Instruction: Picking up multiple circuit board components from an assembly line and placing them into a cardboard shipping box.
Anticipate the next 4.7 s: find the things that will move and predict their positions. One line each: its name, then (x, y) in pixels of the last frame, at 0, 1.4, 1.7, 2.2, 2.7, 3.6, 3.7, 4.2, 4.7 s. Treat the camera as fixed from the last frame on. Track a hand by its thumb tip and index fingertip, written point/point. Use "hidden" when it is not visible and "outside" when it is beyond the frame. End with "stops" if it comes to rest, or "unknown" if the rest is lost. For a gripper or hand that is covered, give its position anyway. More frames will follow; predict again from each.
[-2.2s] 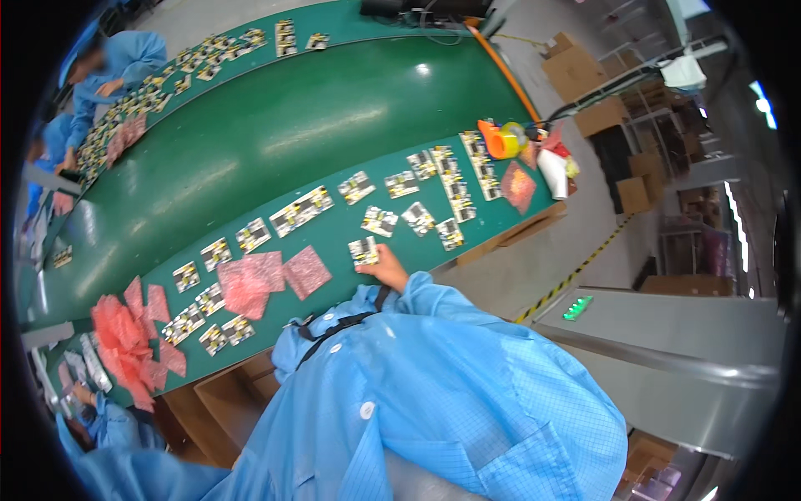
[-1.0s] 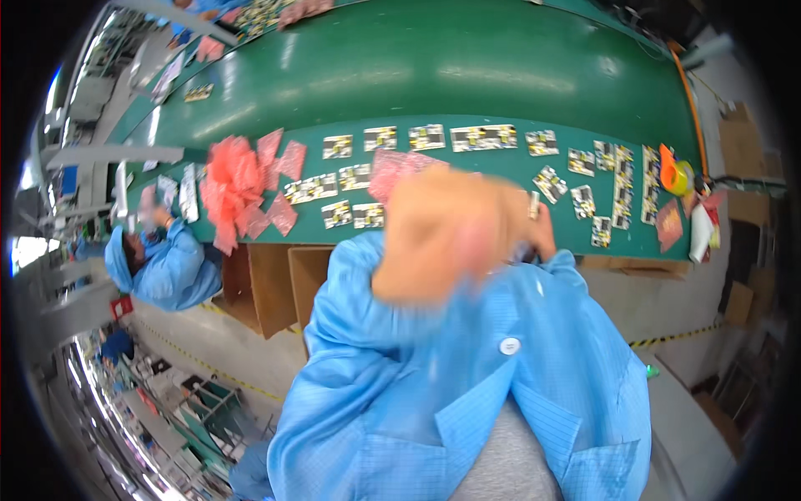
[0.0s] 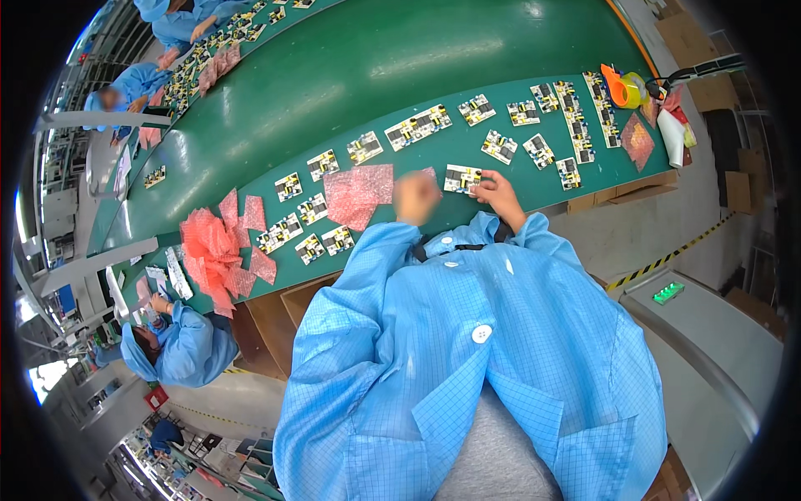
small circuit board: (463, 180) (455, 178) (455, 185) (454, 181) (453, 177) (454, 169) (454, 171) (451, 162) (451, 158)
pink bubble wrap bag: (418, 188) (417, 182) (425, 182) (427, 179) (426, 177) (430, 167) (431, 167) (427, 154) (428, 153)
left hand: (432, 191)/(430, 189) (432, 190)/(430, 187) (436, 191)/(435, 188) (434, 191)/(435, 187) (431, 187)/(432, 183) (437, 175)/(437, 171) stops
right hand: (473, 188)/(478, 174) (466, 188)/(471, 172) (467, 193)/(468, 177) (467, 186)/(471, 175) (465, 182)/(469, 171) (464, 172)/(470, 165) (465, 174)/(471, 164) (464, 166)/(468, 160) (460, 168)/(462, 165)

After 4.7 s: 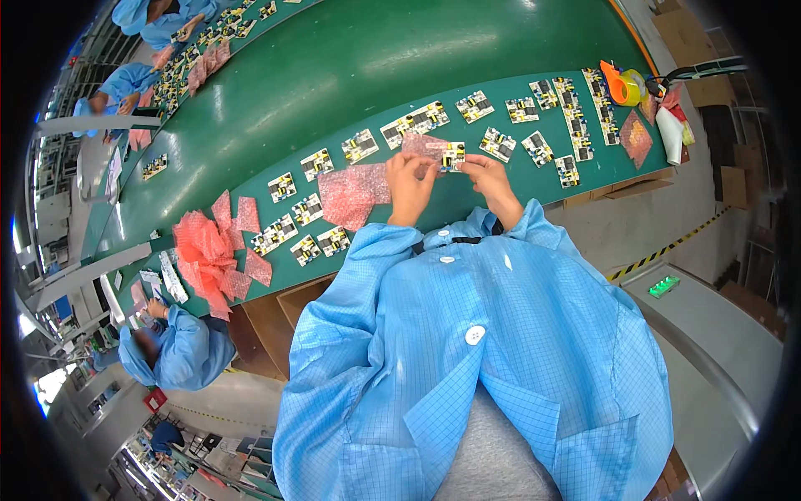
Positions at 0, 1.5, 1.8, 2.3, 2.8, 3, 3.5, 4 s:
small circuit board: (448, 157) (437, 155) (434, 163) (428, 156) (419, 165) (414, 177) (410, 187) (410, 190)
pink bubble wrap bag: (424, 152) (412, 151) (410, 152) (419, 154) (408, 168) (402, 181) (400, 196) (398, 200)
left hand: (434, 168)/(431, 166) (429, 169)/(436, 164) (427, 170)/(429, 161) (432, 176)/(437, 166) (431, 180)/(430, 166) (424, 177)/(420, 156) (416, 187)/(417, 166) (386, 184)/(399, 174)
right hand: (458, 167)/(459, 164) (462, 164)/(455, 165) (459, 168)/(453, 169) (455, 161)/(448, 158) (450, 165)/(441, 164) (444, 174)/(433, 171) (440, 185)/(429, 184) (440, 188)/(431, 185)

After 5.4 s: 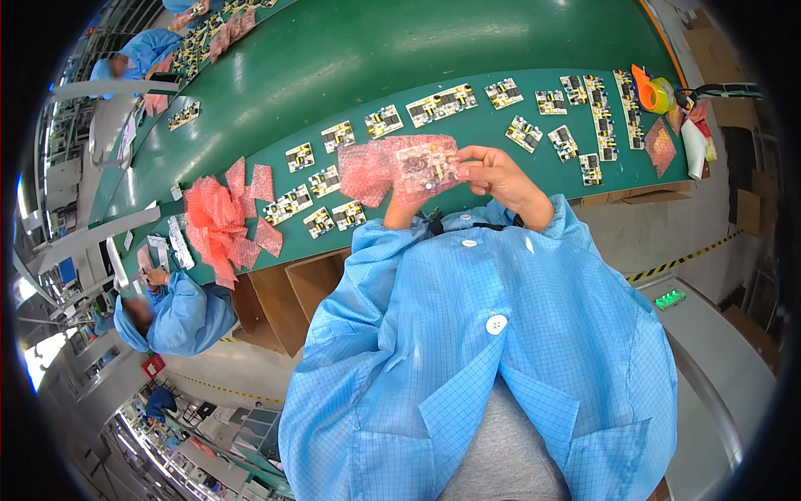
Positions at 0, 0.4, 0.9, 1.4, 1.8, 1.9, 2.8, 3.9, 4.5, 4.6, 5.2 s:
small circuit board: (427, 164) (430, 159) (431, 161) (437, 159) (436, 156) (441, 158) (460, 151) (471, 134) stops
pink bubble wrap bag: (423, 167) (425, 158) (427, 161) (432, 159) (430, 158) (436, 159) (460, 151) (471, 134) stops
small circuit board: (524, 134) (524, 134) (524, 134) (524, 134) (524, 134) (524, 134) (524, 134) (515, 162) (492, 182) (489, 183) (466, 168)
pink bubble wrap bag: (393, 159) (393, 159) (393, 159) (393, 159) (393, 159) (393, 159) (393, 159) (422, 170) (429, 179) stops
left hand: (429, 163)/(436, 145) (436, 161)/(447, 144) (451, 164)/(446, 146) (411, 147)/(441, 140) (424, 152)/(425, 137) (425, 152)/(424, 138) (435, 160)/(438, 159) (435, 189)/(435, 180) (432, 195)/(435, 185) (432, 191)/(433, 182) (436, 183)/(434, 180)
right hand: (461, 172)/(453, 163) (463, 166)/(454, 155) (459, 168)/(454, 156) (462, 168)/(458, 151) (462, 165)/(457, 139) (467, 158)/(462, 134) (468, 142)/(465, 143) (504, 168)/(524, 137) (501, 178)/(501, 176) (499, 184)/(497, 179) (478, 178)/(479, 168)

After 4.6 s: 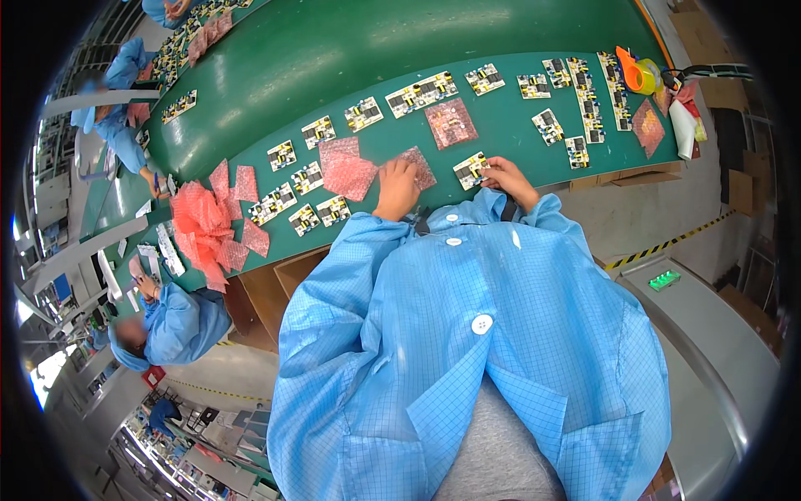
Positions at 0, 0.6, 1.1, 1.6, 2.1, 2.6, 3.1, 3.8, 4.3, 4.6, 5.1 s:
small circuit board: (472, 170) (447, 157) (439, 161) (436, 160) (434, 154) (426, 153) (415, 152) (414, 133) stops
pink bubble wrap bag: (411, 172) (408, 173) (414, 162) (413, 161) (417, 155) (417, 152) (413, 152) (414, 133) stops
small circuit board: (548, 127) (548, 127) (548, 127) (548, 127) (548, 127) (548, 127) (548, 127) (543, 120) (523, 134) (482, 158) (396, 150)
left hand: (414, 182)/(415, 172) (417, 174)/(415, 171) (420, 168)/(418, 164) (424, 171)/(421, 167) (421, 166)/(419, 162) (424, 158)/(423, 153) (406, 150)/(395, 141) (412, 146)/(417, 152) (398, 163)/(383, 156) (371, 181)/(355, 173) (369, 178)/(363, 175)
right hand: (482, 171)/(480, 165) (460, 166)/(461, 155) (451, 168)/(453, 162) (448, 166)/(452, 156) (444, 162)/(454, 145) (434, 163)/(443, 142) (434, 160)/(434, 138) (531, 128)/(552, 113) (523, 153)/(540, 125) (480, 175)/(490, 151) (401, 168)/(399, 138)

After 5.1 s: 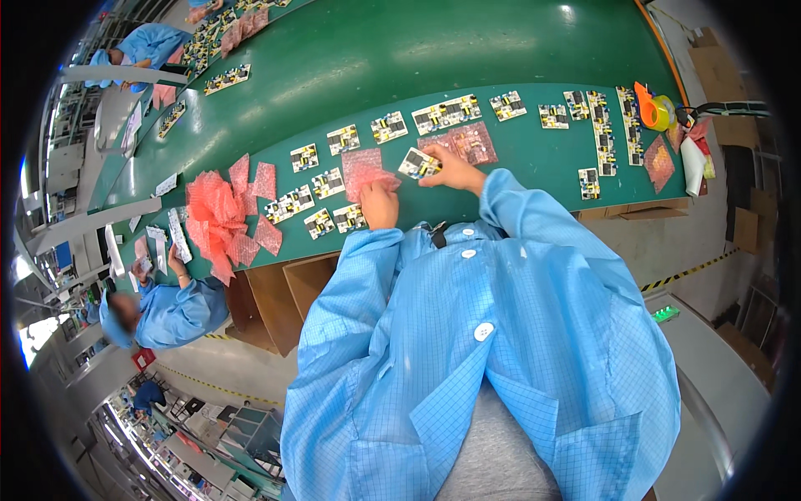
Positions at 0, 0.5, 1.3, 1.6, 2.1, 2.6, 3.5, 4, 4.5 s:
small circuit board: (472, 143) (502, 151) (541, 156) stops
pink bubble wrap bag: (472, 143) (502, 151) (541, 156) stops
small circuit board: (438, 147) (469, 144) (510, 155) stops
pink bubble wrap bag: (438, 147) (469, 144) (510, 155) stops
small circuit board: (419, 165) (447, 159) (474, 175) (473, 176) (481, 185) (477, 184) (464, 187) (458, 193) (450, 190)
pink bubble wrap bag: (373, 183) (391, 176) (436, 180) (437, 181) (433, 168) (418, 183) (427, 189) stops
left hand: (388, 190)/(383, 187) (402, 187)/(399, 183) (411, 167)/(402, 169) (446, 181)/(436, 172) (436, 194)/(437, 181) (416, 201)/(420, 190) (433, 192)/(431, 187) stops
right hand: (421, 184)/(422, 155) (447, 179)/(452, 149) (474, 192)/(479, 165) (475, 189)/(479, 165) (482, 199)/(488, 180) (482, 196)/(487, 177) (476, 198)/(479, 183) (471, 201)/(471, 184) (464, 196)/(466, 180)

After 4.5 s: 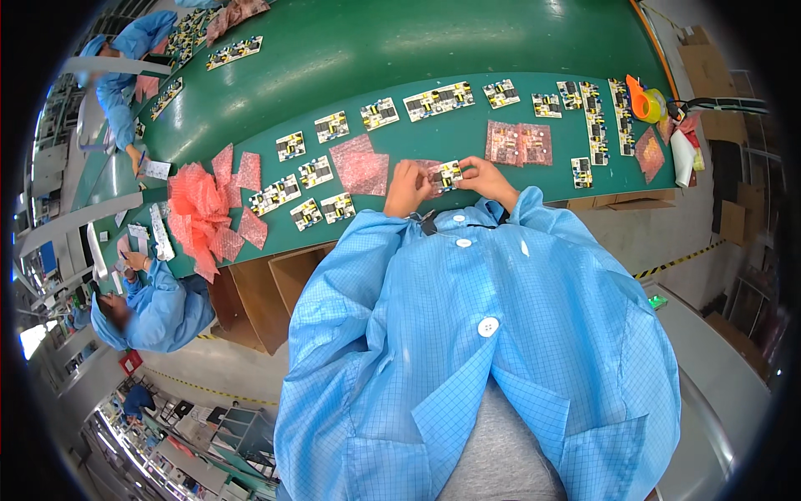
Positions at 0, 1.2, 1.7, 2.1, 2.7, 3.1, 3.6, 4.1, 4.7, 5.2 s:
small circuit board: (446, 177) (449, 155) (458, 148) (492, 126) stops
pink bubble wrap bag: (422, 177) (440, 151) (453, 149) (491, 126) stops
small circuit board: (582, 173) (582, 173) (582, 173) (582, 173) (577, 175) (468, 154) (447, 150) (456, 153) (439, 157) (441, 159)
pink bubble wrap bag: (367, 173) (367, 173) (367, 173) (367, 173) (367, 154) (359, 159) (404, 156) (410, 157) (408, 162) (417, 160)
left hand: (427, 181)/(424, 176) (435, 162)/(433, 157) (425, 150)/(416, 140) (467, 136)/(464, 138) (406, 172)/(389, 161) (376, 185)/(368, 183) (393, 174)/(398, 180) (414, 166)/(411, 161) (419, 170)/(416, 168) (426, 171)/(424, 168)
right hand: (456, 184)/(458, 168) (451, 171)/(456, 155) (459, 165)/(461, 145) (513, 149)/(515, 136) (561, 182)/(572, 179) (468, 177)/(478, 149) (448, 169)/(457, 143) (458, 167)/(462, 144) (452, 168)/(452, 150) (452, 168)/(453, 154)

